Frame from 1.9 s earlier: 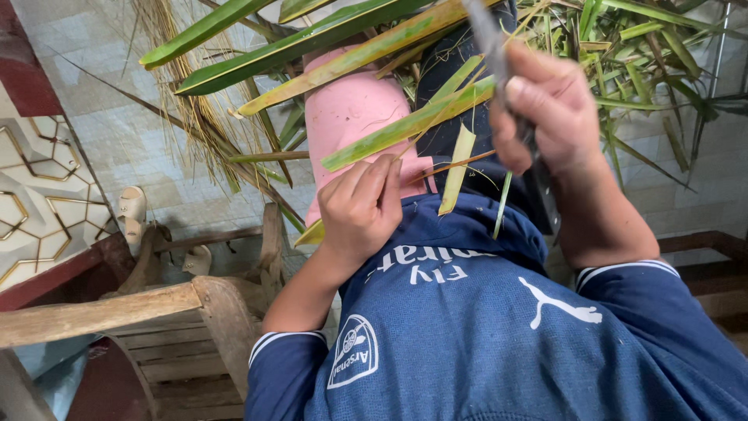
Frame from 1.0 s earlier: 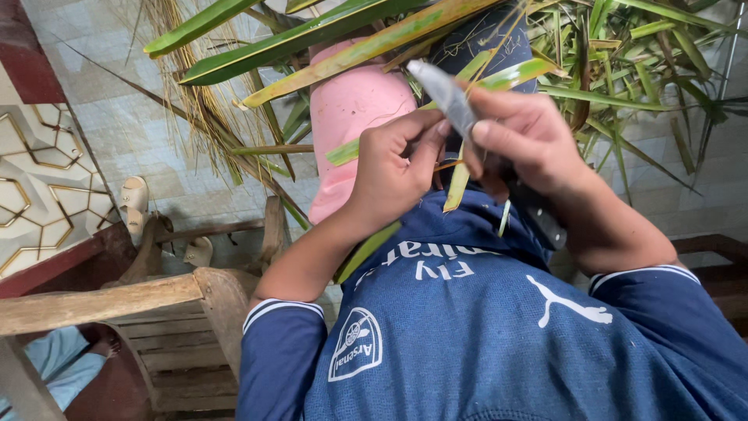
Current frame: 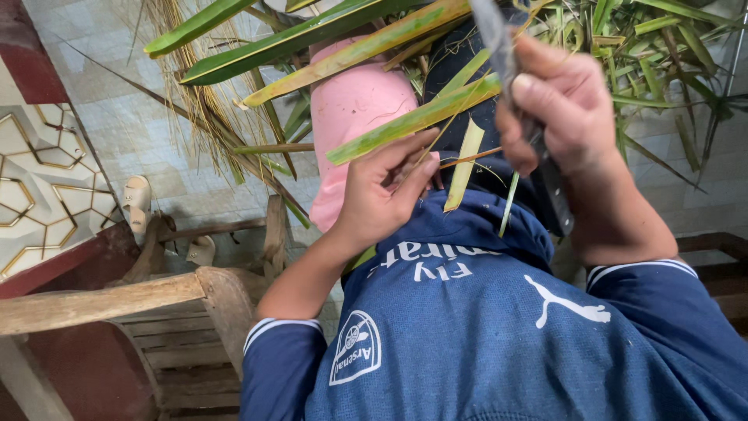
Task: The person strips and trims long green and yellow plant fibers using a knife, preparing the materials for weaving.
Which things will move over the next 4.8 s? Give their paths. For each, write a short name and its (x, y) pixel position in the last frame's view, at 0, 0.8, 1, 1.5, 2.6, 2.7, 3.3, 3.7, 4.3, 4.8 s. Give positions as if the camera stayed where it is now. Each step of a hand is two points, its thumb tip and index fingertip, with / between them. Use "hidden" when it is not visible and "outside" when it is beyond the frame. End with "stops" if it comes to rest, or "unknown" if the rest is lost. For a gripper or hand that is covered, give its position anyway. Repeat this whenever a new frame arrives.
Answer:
black-handled knife: (522, 111) (562, 98) (587, 88) (509, 123) (504, 129) (497, 138) (500, 139) (498, 141) (530, 114) (589, 98)
thin palm leaf midrib: (450, 122) (459, 115) (457, 117) (457, 107) (462, 103) (465, 105) (466, 109) (465, 109) (470, 97) (471, 106)
left hand: (434, 161)/(438, 132) (424, 161)/(433, 154) (405, 172)/(411, 166) (454, 137)/(453, 108) (454, 134)/(454, 114) (454, 124)/(460, 112) (456, 122)/(462, 118) (453, 128)/(458, 114) (449, 127)/(456, 115) (441, 144)/(442, 140)
right hand: (519, 85)/(506, 43) (550, 58)/(527, 23) (587, 35)/outside (504, 103)/(492, 68) (497, 108)/(483, 69) (494, 112)/(483, 72) (493, 112)/(477, 86) (493, 113)/(474, 87) (526, 82)/(505, 26) (594, 36)/outside

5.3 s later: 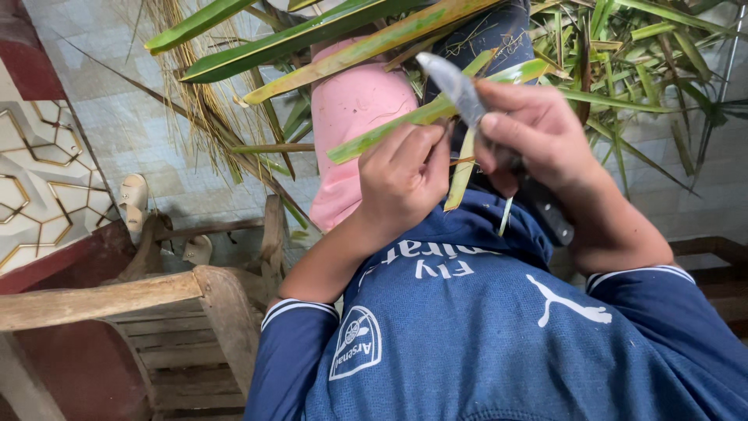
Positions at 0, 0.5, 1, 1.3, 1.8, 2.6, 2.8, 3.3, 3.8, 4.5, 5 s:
black-handled knife: (497, 149) (551, 113) (569, 104) (531, 124) (641, 96) (709, 54) (692, 54) (639, 54) (565, 53) (559, 46) (496, 137)
thin palm leaf midrib: (458, 115) (468, 104) (463, 116) (483, 106) (456, 108) (316, 187) (295, 192) (66, 129) (265, 96) (436, 104) (438, 110)
left hand: (442, 127)/(444, 139) (437, 141)/(438, 141) (425, 155)/(426, 155) (454, 145)/(460, 127) (408, 150)/(417, 142) (311, 194)/(320, 191) (283, 205)/(290, 205) (46, 148)/(28, 119) (303, 82)/(301, 66) (436, 112)/(436, 111) (446, 104)/(439, 137)
right hand: (488, 122)/(467, 87) (535, 79)/(503, 35) (564, 59)/(541, 6) (523, 98)/(489, 56) outside/(652, 30) outside unknown

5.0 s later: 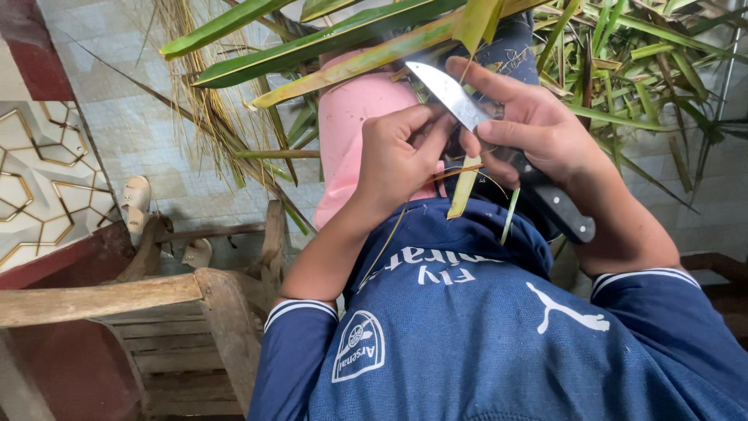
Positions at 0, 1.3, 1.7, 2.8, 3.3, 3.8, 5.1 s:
black-handled knife: (500, 150) (571, 120) (544, 118) (648, 76) (557, 84) (479, 172) (538, 110)
thin palm leaf midrib: (444, 123) (459, 153) (455, 157) (436, 156) (452, 148) (443, 130) (453, 146)
left hand: (452, 118)/(444, 149) (446, 188)/(457, 176) (442, 193)/(450, 177) (419, 203)/(434, 181) (449, 168)/(450, 155) (439, 144)/(449, 163) (430, 189)/(441, 175)
right hand: (480, 133)/(451, 64) (545, 73)/(524, 3) (521, 99)/(524, 81) outside/(640, 2) (539, 39)/(546, 40) (465, 172)/(427, 111) (528, 100)/(497, 46)

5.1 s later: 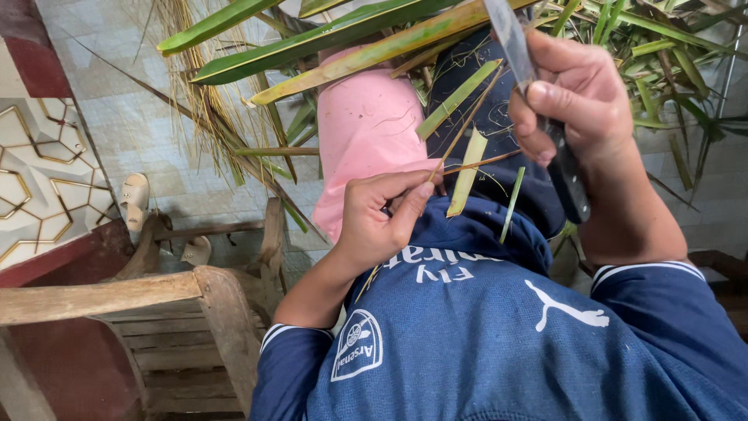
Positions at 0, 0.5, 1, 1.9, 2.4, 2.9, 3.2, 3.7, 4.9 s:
black-handled knife: (540, 105) (596, 76) (522, 107) (497, 162) (523, 126) (536, 116) (544, 109) (606, 78) (597, 100)
thin palm leaf midrib: (453, 143) (461, 137) (417, 126) (455, 136) (461, 137) (467, 128) (470, 124) (443, 114) (54, 235)
short pale yellow leaf scrap: (467, 173) (467, 173) (467, 173) (467, 173) (467, 173) (467, 173) (467, 173) (467, 173) (617, 128)
left hand: (431, 186)/(441, 172) (423, 193)/(434, 184) (409, 157)/(424, 153) (440, 169)/(456, 157) (436, 192)/(444, 163) (436, 182)/(444, 167) (432, 186)/(441, 168) (405, 184)/(409, 171) (1, 234)/(0, 242)
right hand: (530, 95)/(499, 41) (584, 16)/(580, 32) (513, 98)/(484, 45) (478, 149)/(444, 126) (509, 109)/(476, 72) (517, 93)/(488, 74) (524, 86)/(494, 54) (598, 6)/(601, 13) (583, 129)/(576, 86)

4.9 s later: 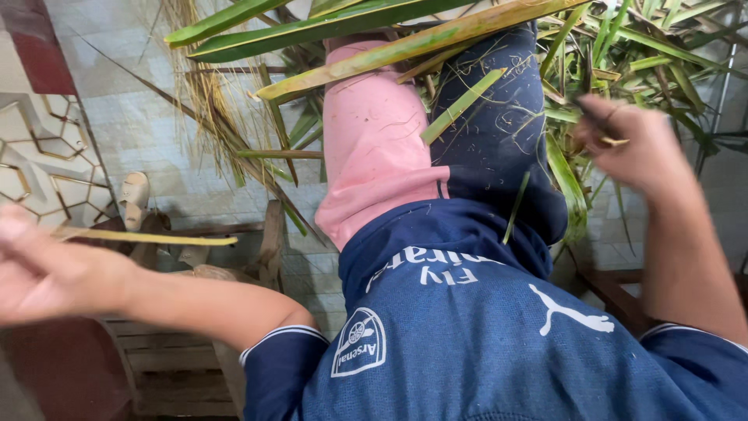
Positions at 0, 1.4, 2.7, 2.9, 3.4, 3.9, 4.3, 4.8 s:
black-handled knife: (594, 115) (625, 173) (467, 152) (465, 140) (468, 151) (490, 134) (503, 120) (518, 122)
long yellow-green palm leaflet: (397, 50) (421, 48) (463, 69) (468, 75) (466, 78) (485, 94) (492, 101) (489, 106)
left hand: (7, 230)/(5, 238) (369, 75)/(361, 53) (424, 122)/(425, 116) (420, 120)/(428, 110) (422, 129)/(421, 108) (426, 162)/(430, 111) (425, 171)/(427, 123) (411, 175)/(420, 129)
right hand: (580, 142)/(574, 100) (601, 151)/(597, 133) (455, 126)/(437, 80) (452, 117)/(437, 79) (457, 118)/(444, 78) (475, 112)/(467, 115) (491, 102)/(484, 100) (509, 87)/(501, 84)

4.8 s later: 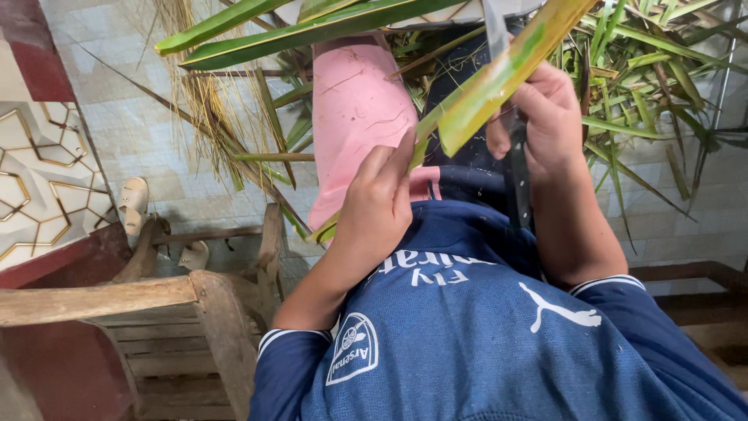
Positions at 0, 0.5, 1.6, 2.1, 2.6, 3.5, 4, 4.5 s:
black-handled knife: (512, 117) (514, 89) (512, 86) (502, 98) (509, 106) (487, 128) (494, 124) (485, 104)
long yellow-green palm leaflet: (479, 99) (456, 88) (462, 70) (450, 82) (471, 103) (468, 122) stops
left hand: (405, 174)/(412, 126) (428, 211)/(428, 206) (432, 157)/(422, 131) (396, 138)/(386, 106) (410, 172)/(403, 131) (424, 158)/(428, 146) (410, 162)/(424, 161) (409, 161)/(424, 147)
right hand: (502, 81)/(494, 78) (508, 39)/(499, 41) (499, 35)/(492, 41) (490, 53)/(483, 55) (495, 78)/(483, 73) (477, 108)/(463, 119) (488, 107)/(468, 83) (482, 101)/(469, 104)

